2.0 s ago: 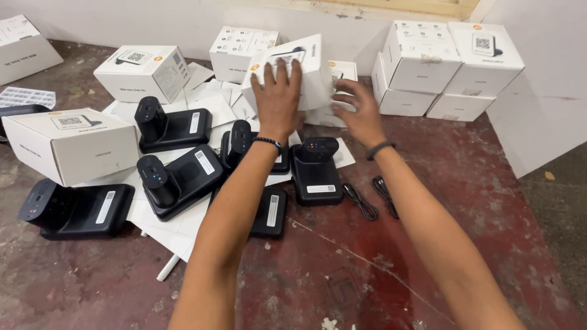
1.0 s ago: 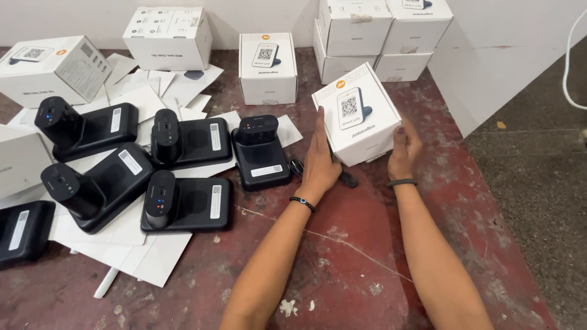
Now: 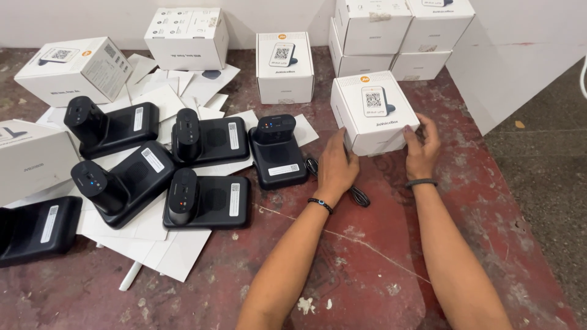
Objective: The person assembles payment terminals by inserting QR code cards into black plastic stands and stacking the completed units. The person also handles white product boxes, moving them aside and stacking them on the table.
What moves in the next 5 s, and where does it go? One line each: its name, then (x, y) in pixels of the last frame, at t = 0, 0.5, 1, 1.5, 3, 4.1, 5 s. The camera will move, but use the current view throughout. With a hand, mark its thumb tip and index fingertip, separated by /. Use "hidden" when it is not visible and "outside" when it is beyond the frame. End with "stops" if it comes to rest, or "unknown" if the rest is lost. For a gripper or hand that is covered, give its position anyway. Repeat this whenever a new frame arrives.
white product box: (374, 113) (375, 115) (375, 111) (392, 92) outside stops
white product box: (284, 67) (284, 67) (284, 67) (284, 67) (284, 67) (330, 101) (334, 99)
left hand: (353, 153)/(342, 127) (350, 151)/(338, 125) (349, 154)/(339, 126) (384, 138)/(364, 107) (364, 54)/(341, 20) (329, 140)/(303, 118) (323, 145)/(301, 115)
right hand: (406, 126)/(413, 115) (411, 126)/(413, 121) (412, 121)/(417, 113) (424, 116)/(441, 93) (405, 39)/(411, 21) (350, 129)/(367, 102) (364, 120)/(372, 112)

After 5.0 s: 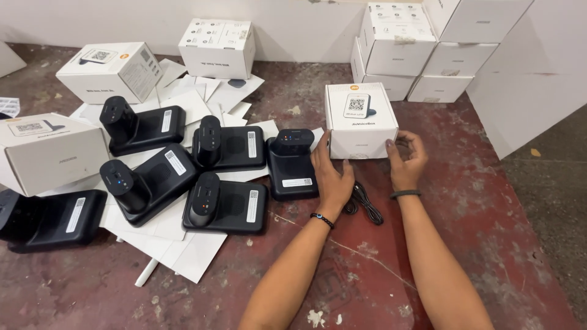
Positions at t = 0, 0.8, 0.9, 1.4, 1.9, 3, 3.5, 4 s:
white product box: (360, 120) (357, 131) (357, 131) (357, 130) (356, 129) (356, 131) (360, 110) (416, 2)
left hand: (347, 164)/(327, 133) (350, 167)/(325, 138) (349, 167)/(324, 138) (349, 167)/(324, 138) (346, 166)/(322, 136) (349, 169)/(323, 138) (359, 160)/(327, 130) (394, 41)/(368, 10)
right hand: (388, 143)/(396, 135) (390, 148)/(395, 135) (389, 145)/(395, 132) (379, 145)/(392, 126) (381, 146)/(393, 128) (373, 150)/(390, 130) (376, 152)/(403, 118) (427, 48)/(463, 21)

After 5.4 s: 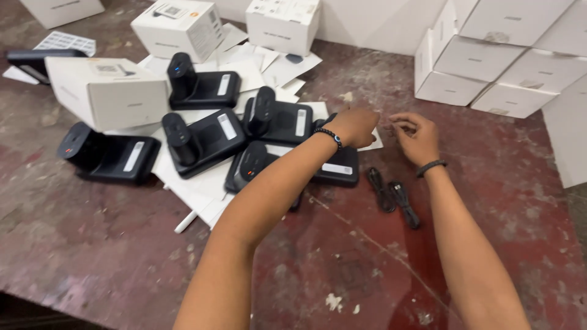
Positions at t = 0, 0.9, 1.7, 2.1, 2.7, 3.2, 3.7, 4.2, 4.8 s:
white product box with printed icons: (283, 25) (283, 4) (302, 25) (415, 96) (416, 128) (412, 130) (412, 129) (419, 127) (437, 110)
left hand: (374, 138)/(375, 122) (266, 25)/(254, 11) (299, 17)/(262, 14) (388, 83)/(360, 51) (429, 164)/(395, 111) (415, 159)/(378, 116) (414, 158)/(380, 114) (411, 156)/(385, 115) (412, 142)/(387, 104)
right hand: (393, 125)/(392, 117) (314, 54)/(316, 17) (327, 58)/(341, 20) (460, 114)/(464, 106) (467, 144)/(468, 135) (421, 163)/(451, 122) (414, 163)/(447, 128) (431, 152)/(460, 127) (452, 154)/(482, 125)

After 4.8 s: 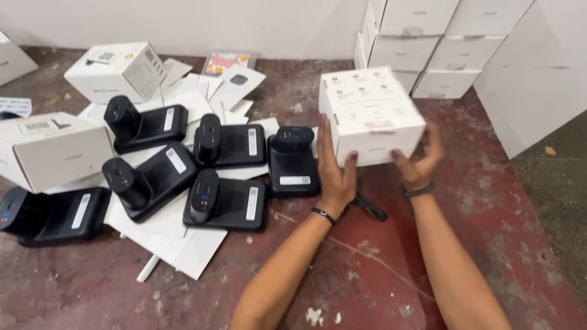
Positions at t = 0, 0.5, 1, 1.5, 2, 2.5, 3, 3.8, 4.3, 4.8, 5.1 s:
white product box with printed icons: (371, 115) outside outside outside hidden hidden hidden hidden hidden hidden hidden
white product box: (116, 72) (116, 72) (116, 72) (116, 72) (116, 72) (114, 69) (118, 72) (123, 79) (294, 97) (355, 125) (355, 128)
left hand: (357, 148)/(326, 117) outside outside (387, 65)/(393, 31) (144, 80)/(123, 71) (139, 87)/(103, 61) (115, 67)/(116, 63) (131, 67)/(130, 62) (290, 84)/(287, 74) (337, 144)/(347, 120) (341, 148)/(349, 131)
right hand: (397, 150)/(417, 118) outside outside (390, 59)/(389, 40) (214, 114)/(192, 94) (162, 104)/(140, 86) (165, 107)/(150, 87) (173, 93)/(161, 71) (318, 69)/(327, 56) (385, 142)/(399, 122) (401, 143)/(407, 133)

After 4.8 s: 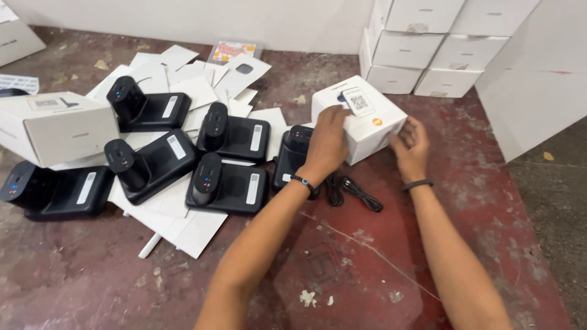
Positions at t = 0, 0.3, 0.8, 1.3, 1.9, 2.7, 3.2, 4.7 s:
white product box: (360, 117) (361, 120) (360, 121) (369, 119) (389, 133) (382, 129) (380, 120) (381, 119)
left hand: (342, 134)/(353, 110) (346, 138)/(355, 121) (338, 144)/(350, 123) (337, 141)/(345, 121) (363, 150)/(370, 133) (355, 142)/(341, 121) (362, 147)/(348, 137) (361, 147)/(348, 139)
right hand: (388, 135)/(404, 116) (404, 137)/(411, 127) (361, 157)/(402, 114) (371, 145)/(414, 115) (432, 134)/(438, 123) (390, 160)/(413, 115) (381, 156)/(416, 114) (382, 153)/(413, 117)

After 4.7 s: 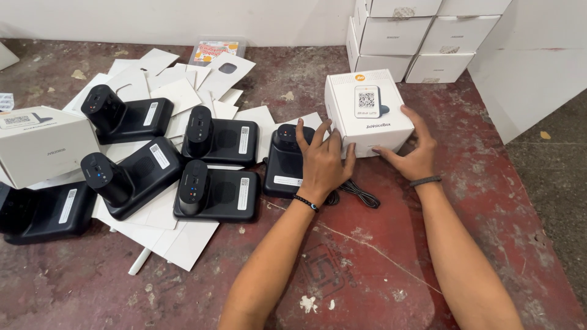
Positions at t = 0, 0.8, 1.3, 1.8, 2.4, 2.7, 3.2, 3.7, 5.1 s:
white product box: (369, 112) outside outside outside outside hidden hidden hidden hidden
white product box: (46, 145) (46, 145) (46, 145) (46, 145) (46, 145) (46, 145) (46, 145) (34, 140) (377, 91)
left hand: (351, 143)/(337, 136) outside outside outside outside (393, 68)/(373, 31) (299, 160)/(305, 154) (64, 174)/(41, 147) (355, 160)/(366, 152)

